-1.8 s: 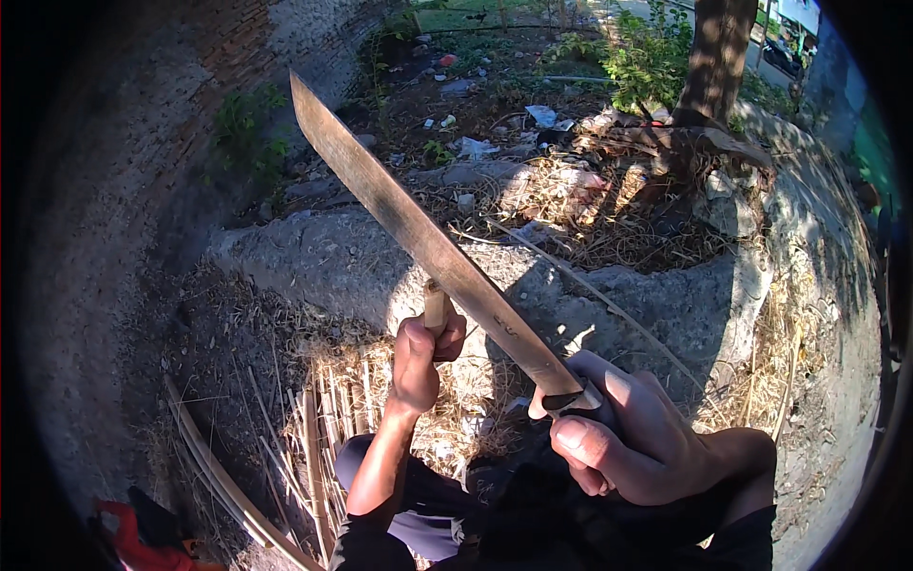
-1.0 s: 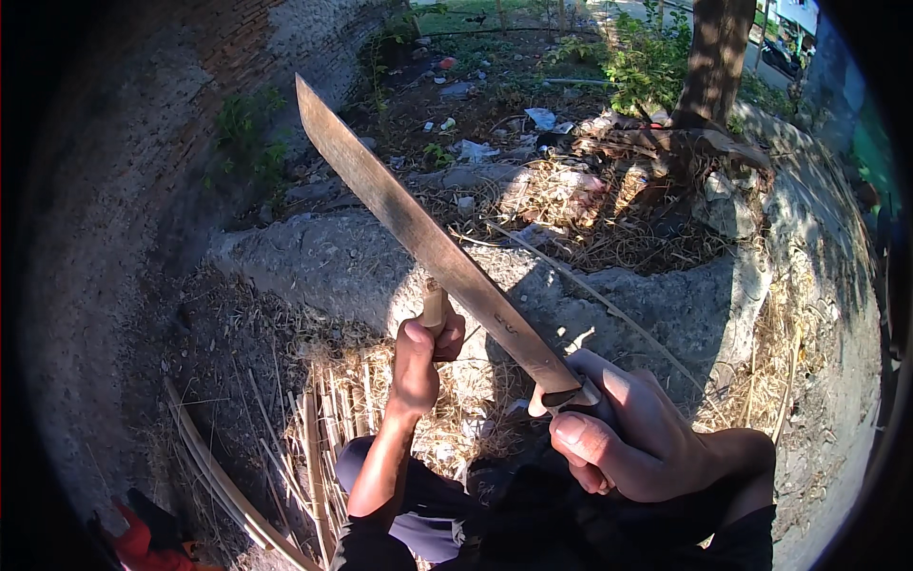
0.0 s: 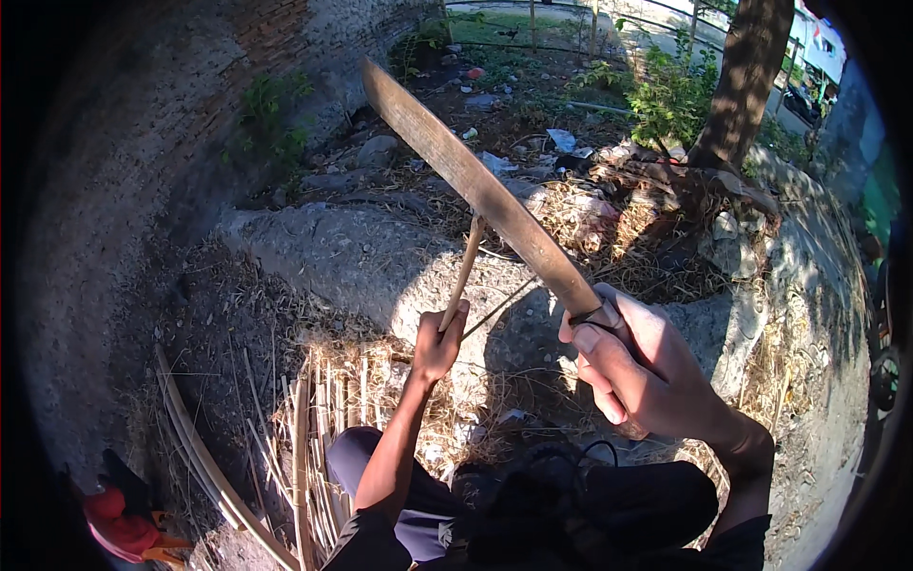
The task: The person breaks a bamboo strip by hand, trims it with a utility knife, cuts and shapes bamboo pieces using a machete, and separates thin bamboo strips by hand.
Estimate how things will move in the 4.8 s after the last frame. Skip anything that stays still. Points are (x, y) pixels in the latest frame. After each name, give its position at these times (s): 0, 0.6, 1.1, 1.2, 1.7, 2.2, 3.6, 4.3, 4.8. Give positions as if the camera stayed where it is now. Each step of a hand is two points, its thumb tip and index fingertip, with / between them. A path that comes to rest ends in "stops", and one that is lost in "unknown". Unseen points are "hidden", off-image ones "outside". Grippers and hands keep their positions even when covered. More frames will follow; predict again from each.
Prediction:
machete: (505, 214) (503, 206) (659, 73) (588, 85) (616, 60) (573, 87) (692, 27) (641, 45) (597, 77)
bamboo strip: (458, 290) (454, 286) (481, 205) (489, 208) (494, 202) (493, 223) (565, 255) (548, 235) (543, 239)
left hand: (464, 304)/(457, 339) (470, 283)/(472, 315) (502, 214)/(500, 255) (507, 217)/(509, 252) (508, 209)/(506, 244) (509, 221)/(509, 254) (522, 286)/(517, 311) (518, 284)/(516, 298) (507, 280)/(507, 307)
right hand: (580, 333)/(577, 340) (578, 318)/(572, 324) (691, 183)/(653, 211) (657, 190)/(626, 214) (690, 189)/(664, 207) (674, 233)/(655, 239) (822, 242)/(775, 256) (754, 205)/(715, 234) (703, 226)/(675, 245)

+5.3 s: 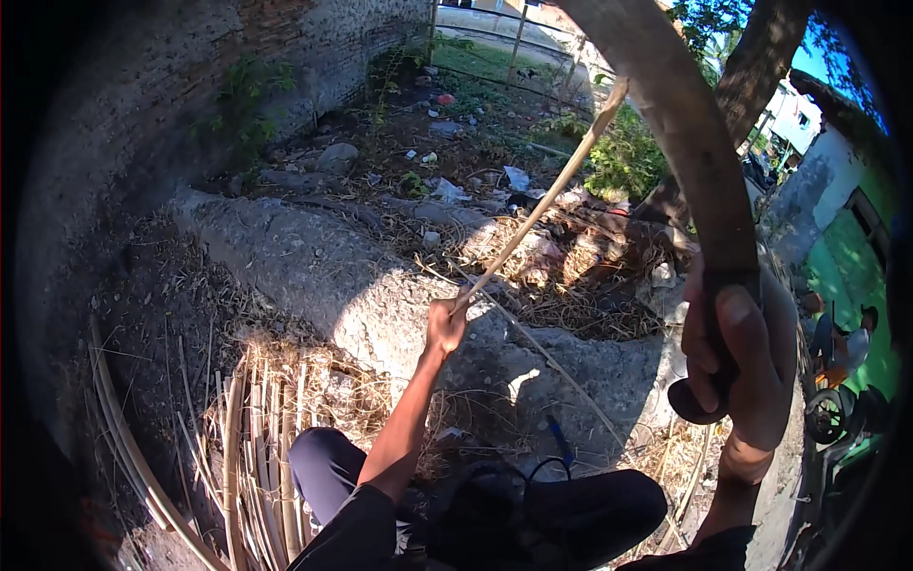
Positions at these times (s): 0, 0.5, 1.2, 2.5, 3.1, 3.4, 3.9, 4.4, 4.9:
machete: (693, 136) (660, 155) (629, 160) (673, 249) (629, 281) (562, 277) (549, 273) (734, 261) (563, 276)
bamboo strip: (506, 251) (505, 258) (494, 267) (481, 328) (443, 351) (412, 335) (407, 317) (378, 299) (406, 319)
left hand: (469, 292)/(462, 317) (454, 292)/(449, 318) (452, 304)/(445, 327) (529, 348)/(509, 312) (493, 374)/(460, 349) (456, 357)/(445, 335) (431, 311)/(406, 324) (388, 274)/(380, 299) (423, 296)/(412, 318)
right hand: (739, 283)/(700, 286) (685, 297)/(655, 305) (671, 296)/(649, 308) (702, 382)/(635, 392) (668, 415)/(613, 417) (650, 424)/(600, 422) (613, 428)/(596, 431) (687, 385)/(665, 393) (591, 429)/(593, 419)

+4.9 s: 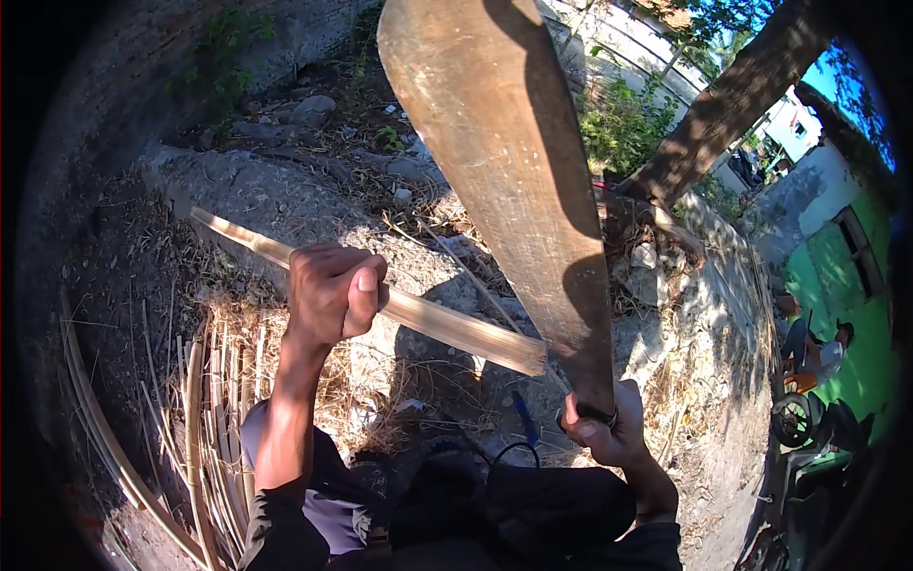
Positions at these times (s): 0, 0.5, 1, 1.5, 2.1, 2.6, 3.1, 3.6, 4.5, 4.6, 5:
machete: (545, 250) (520, 244) (527, 243) (532, 199) (529, 179) (563, 181) (542, 192) (535, 196) (566, 179) (579, 177) (567, 169)
bamboo strip: (357, 290) (350, 290) (367, 287) (430, 280) (409, 242) (406, 236) (403, 238) (402, 241) (411, 238) (410, 236) (389, 237)
left hand: (376, 264)/(365, 288) (370, 265)/(362, 291) (382, 263)/(379, 292) (419, 245)/(435, 289) (379, 218)/(412, 266) (378, 218)/(408, 264) (373, 219)/(406, 262) (371, 220)/(404, 263) (431, 290)/(417, 259) (424, 293)/(411, 259) (390, 303)/(371, 307)
right hand: (564, 428)/(566, 416) (555, 433)/(559, 416) (561, 427)/(562, 411) (578, 373)/(566, 375) (581, 356)/(554, 354) (605, 359)/(572, 365) (589, 372)/(565, 376) (581, 374)/(561, 380) (604, 335)/(591, 202) (611, 331)/(599, 193) (618, 319)/(593, 190)

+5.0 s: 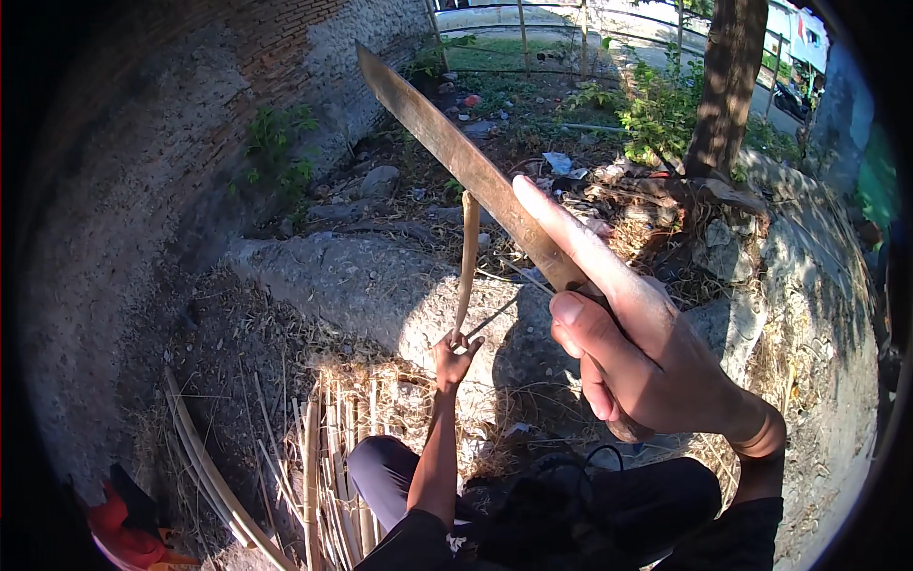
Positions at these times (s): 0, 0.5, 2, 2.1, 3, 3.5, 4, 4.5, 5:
machete: (502, 200) (523, 150) (485, 166) (486, 172) (511, 206) (557, 214) (534, 260) (543, 289) (710, 172)
bamboo strip: (466, 281) (480, 264) (464, 270) (467, 273) (476, 284) (509, 305) (426, 312) (409, 308) (384, 313)
left hand: (480, 338)/(464, 345) (472, 314)/(466, 331) (471, 327)/(466, 341) (467, 326)/(463, 341) (471, 332)/(462, 348) (543, 365)/(538, 275) (482, 304)/(468, 313) (470, 295)/(466, 310) (428, 294)/(427, 314)
right hand: (568, 296)/(543, 203) (589, 280)/(563, 165) (571, 289)/(537, 170) (568, 294)/(533, 175) (595, 338)/(569, 229) (639, 377)/(631, 284) (642, 399)/(616, 340) (634, 377)/(611, 347) (743, 286)/(713, 302)

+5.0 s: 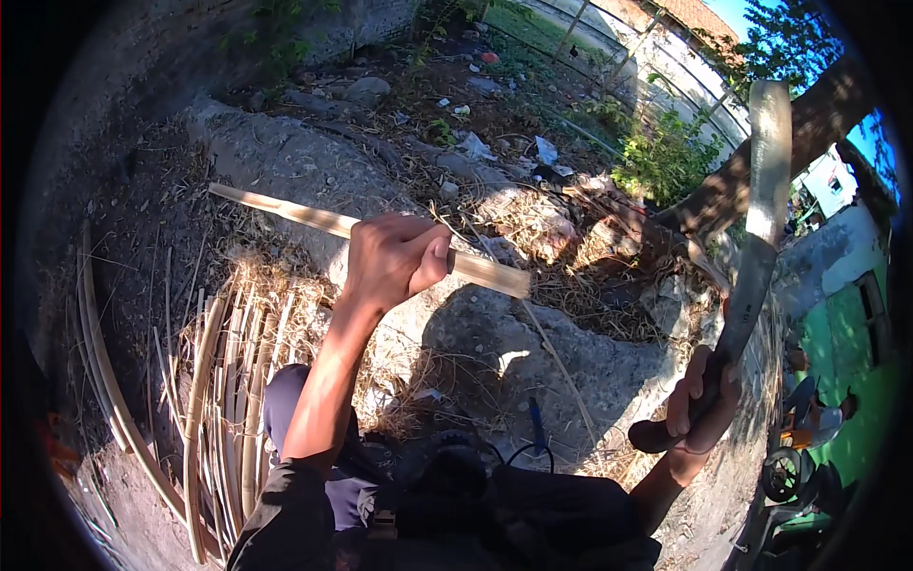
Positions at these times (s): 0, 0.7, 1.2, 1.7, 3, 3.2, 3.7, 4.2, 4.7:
machete: (756, 260) (557, 237) (554, 235) (567, 232) (555, 231) (553, 231) (565, 225) (670, 181) (710, 204)
bamboo strip: (374, 236) (392, 253) (405, 259) (418, 266) (417, 264) (418, 266) (453, 267) (513, 207) (469, 228)
left hand: (444, 234)/(420, 254) (456, 255)/(438, 276) (464, 259)/(454, 278) (468, 260)/(473, 276) (465, 260)/(472, 275) (464, 261)/(473, 274) (470, 241)/(478, 266) (489, 172)/(519, 231) (488, 301)/(475, 252)
right hand: (740, 361)/(707, 361) (586, 410)/(575, 378) (587, 412)/(574, 376) (596, 414)/(579, 370) (589, 416)/(577, 371) (588, 416)/(576, 371) (612, 401)/(625, 303) (711, 351)/(715, 225) (720, 350)/(746, 212)

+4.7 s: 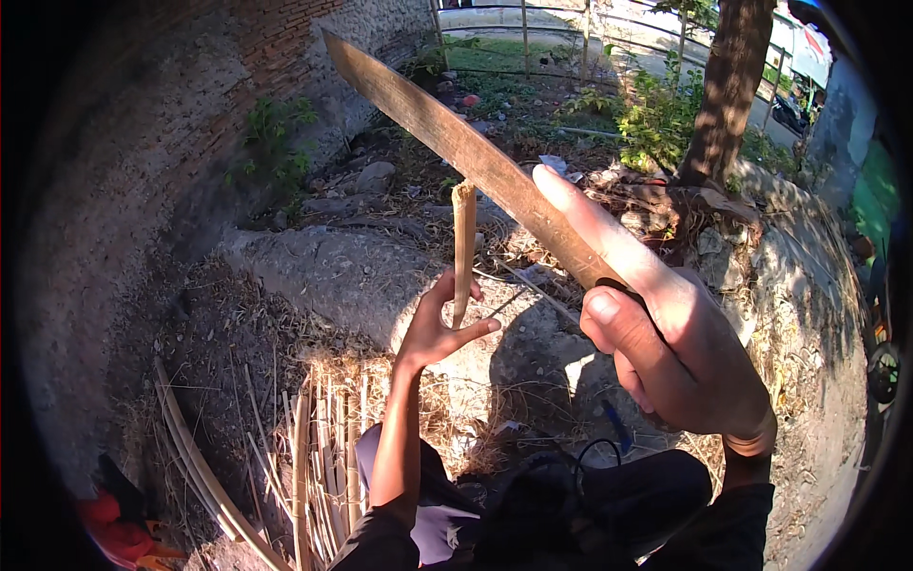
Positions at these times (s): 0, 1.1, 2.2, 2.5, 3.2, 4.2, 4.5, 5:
machete: (514, 194) (526, 186) (538, 179) (531, 181) (514, 173) (499, 154) (499, 174) (515, 158)
bamboo strip: (462, 274) (449, 261) (459, 262) (458, 263) (453, 259) (472, 246) (470, 254) (476, 245)
left hand: (498, 326)/(476, 291) (488, 305)/(473, 326) (495, 309)/(478, 327) (495, 309)/(481, 328) (478, 301)/(463, 319) (477, 291)/(463, 304) stops
right hand: (603, 301)/(568, 172) (599, 299)/(568, 176) (605, 297)/(581, 167) (603, 301)/(575, 182) (589, 300)/(538, 175) (582, 261)/(551, 158) (564, 274)/(548, 168) (609, 244)/(575, 133)

